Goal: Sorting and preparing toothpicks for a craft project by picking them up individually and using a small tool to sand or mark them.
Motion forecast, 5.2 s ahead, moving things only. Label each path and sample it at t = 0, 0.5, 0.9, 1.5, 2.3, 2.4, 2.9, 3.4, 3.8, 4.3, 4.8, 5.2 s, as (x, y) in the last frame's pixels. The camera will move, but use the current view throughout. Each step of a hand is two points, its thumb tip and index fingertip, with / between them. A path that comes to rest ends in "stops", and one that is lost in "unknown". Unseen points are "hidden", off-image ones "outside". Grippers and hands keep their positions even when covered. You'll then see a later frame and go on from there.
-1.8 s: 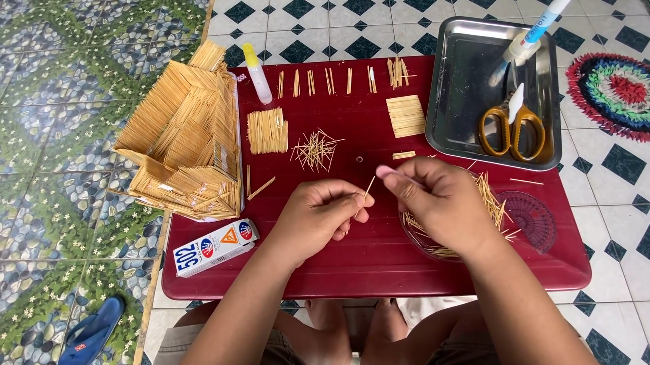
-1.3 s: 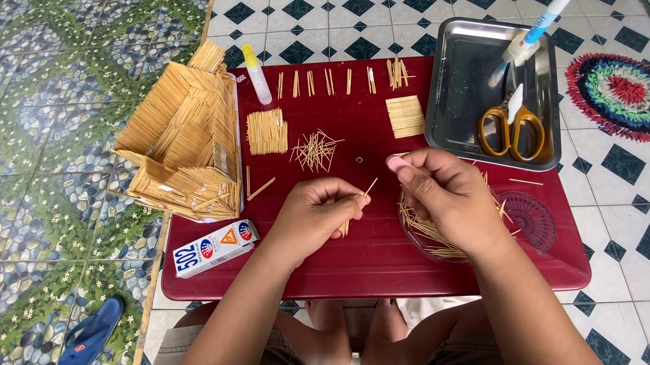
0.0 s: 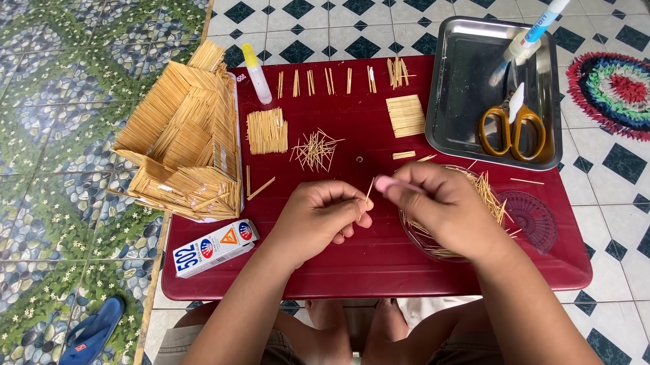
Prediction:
pink nail file: (386, 184) (377, 188) (405, 188) (398, 196) (396, 197) stops
left hand: (362, 208)/(370, 209) (361, 207)/(368, 211) (363, 199)/(369, 201) (371, 202)/(377, 203) stops
right hand: (387, 191)/(385, 202) (382, 191)/(379, 199) (378, 224)/(379, 168) (374, 227)/(372, 171) (373, 229)/(371, 175) stops

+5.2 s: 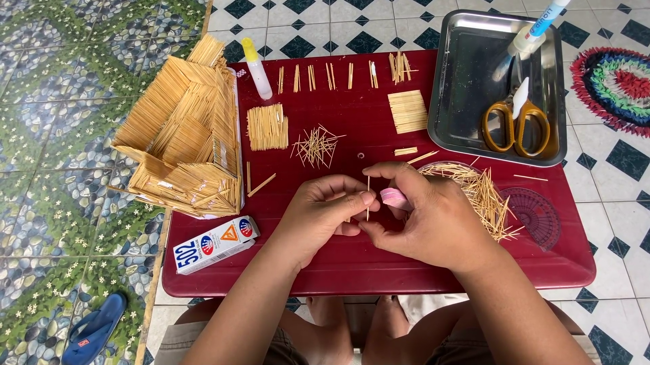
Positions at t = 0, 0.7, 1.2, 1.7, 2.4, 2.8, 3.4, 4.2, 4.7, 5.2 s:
pink nail file: (394, 198) (394, 197) (394, 197) (393, 197) (415, 178) (413, 180) (414, 180) (410, 183) (415, 176) (452, 183)
wooden toothpick: (368, 198) (369, 197) (369, 197) (368, 200) (358, 188) (359, 189) (390, 231) (396, 260) hidden hidden
left hand: (373, 196)/(376, 197) (372, 195)/(374, 197) (368, 193)/(374, 197) (370, 197)/(372, 203) (361, 185)/(364, 191) (361, 187)/(362, 192) (390, 233)/(390, 230) (398, 265)/(388, 258) (316, 166)/(317, 163) (345, 189)/(348, 186)
right hand: (374, 229)/(371, 174) (375, 228)/(372, 173) (375, 226)/(372, 172) (374, 231)/(371, 176) (399, 188)/(392, 151) (394, 188)/(389, 157) (396, 188)/(388, 158) (394, 190)/(385, 158) (398, 184)/(391, 156) (444, 199)/(458, 204)

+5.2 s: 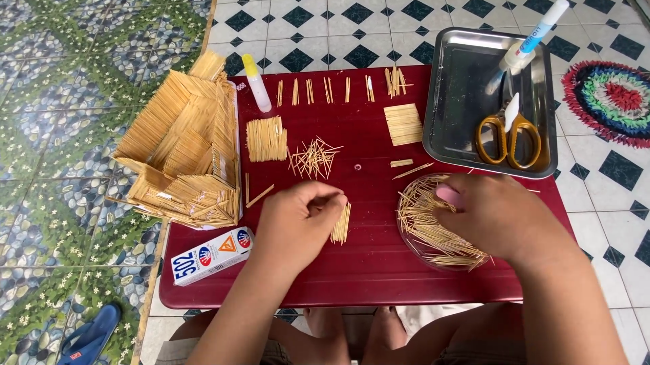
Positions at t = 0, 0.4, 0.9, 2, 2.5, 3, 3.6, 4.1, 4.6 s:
pink nail file: (448, 195) (451, 207) (415, 191) (425, 179) (439, 191) (441, 208) (462, 185) (476, 173) (434, 175)
left hand: (343, 201)/(346, 197) (343, 194)/(347, 192) (371, 203)/(371, 196) (345, 189)/(346, 190) (317, 175)/(321, 179) (346, 190)/(348, 201) (353, 195)/(356, 204) (360, 200)/(364, 207) (375, 213)/(379, 214)
right hand: (440, 211)/(453, 215) (443, 209)/(460, 224) (400, 205)/(398, 204) (403, 197)/(397, 186) (425, 204)/(440, 215) (426, 216)/(442, 222) (435, 194)/(450, 210) (445, 183)/(439, 187) (399, 180)/(401, 182)

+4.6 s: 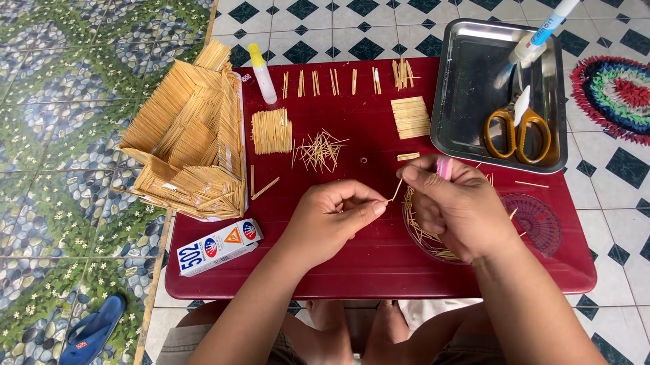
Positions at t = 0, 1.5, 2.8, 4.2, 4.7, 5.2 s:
pink nail file: (444, 167) (449, 169) (450, 169) (445, 172) (446, 168) (410, 188)
bent wooden toothpick: (396, 192) (350, 164) hidden hidden hidden hidden
wooden toothpick: hidden hidden hidden (405, 202) (388, 197) (374, 186)
left hand: (383, 206)/(386, 207) (346, 176)/(354, 178) (311, 156)/(302, 145) (380, 201)/(385, 195) (390, 214)/(392, 214) (372, 203)/(376, 199)
right hand: (408, 173)/(410, 175) (410, 170)/(406, 157) (414, 168)/(407, 158) (410, 182)/(407, 183) (411, 175)/(411, 179) (409, 199)/(400, 200)

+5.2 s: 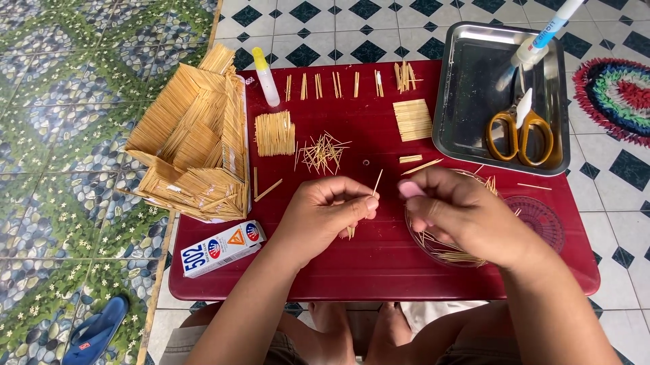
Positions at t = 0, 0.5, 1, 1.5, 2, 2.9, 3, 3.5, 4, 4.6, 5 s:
pink nail file: (411, 190) (400, 171) (397, 180) (385, 199) (399, 187) (400, 180) (403, 179) (391, 196) (393, 186) (409, 195) (403, 202)
wooden toothpick: (376, 188) (379, 193) (371, 192) (381, 192) (376, 198) (376, 198) (374, 198) (375, 201) (374, 201) (370, 198) (375, 201)
left hand: (374, 204)/(378, 201) (377, 209)/(379, 210) (370, 203)/(373, 206) (374, 205)/(377, 214) (368, 209)/(373, 206) (377, 212)/(378, 201) (375, 210)/(377, 201) (376, 212)/(375, 204) (378, 216)/(375, 207) (374, 201)/(374, 201) (377, 203)/(381, 203)
right hand: (411, 201)/(402, 201) (401, 181)/(387, 169) (398, 184)/(395, 201) (379, 202)/(382, 218) (385, 193)/(387, 198) (393, 191)/(393, 202) (399, 186)/(398, 201) (397, 188)/(396, 201) (391, 193)/(388, 202) (374, 236)/(386, 163) (369, 239)/(378, 174)

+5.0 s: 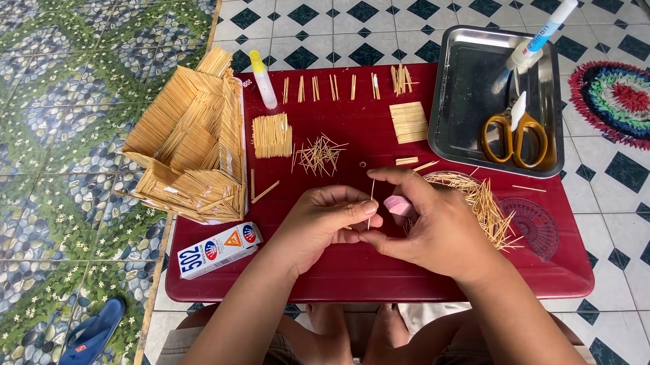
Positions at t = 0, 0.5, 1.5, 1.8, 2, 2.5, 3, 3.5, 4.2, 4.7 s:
right hand: (365, 241)/(374, 176) (367, 239)/(371, 178) (377, 238)/(376, 182) (377, 237)/(377, 181) (367, 244)/(377, 173) (364, 242)/(374, 174) (364, 242)/(375, 181) (370, 240)/(375, 182) stops

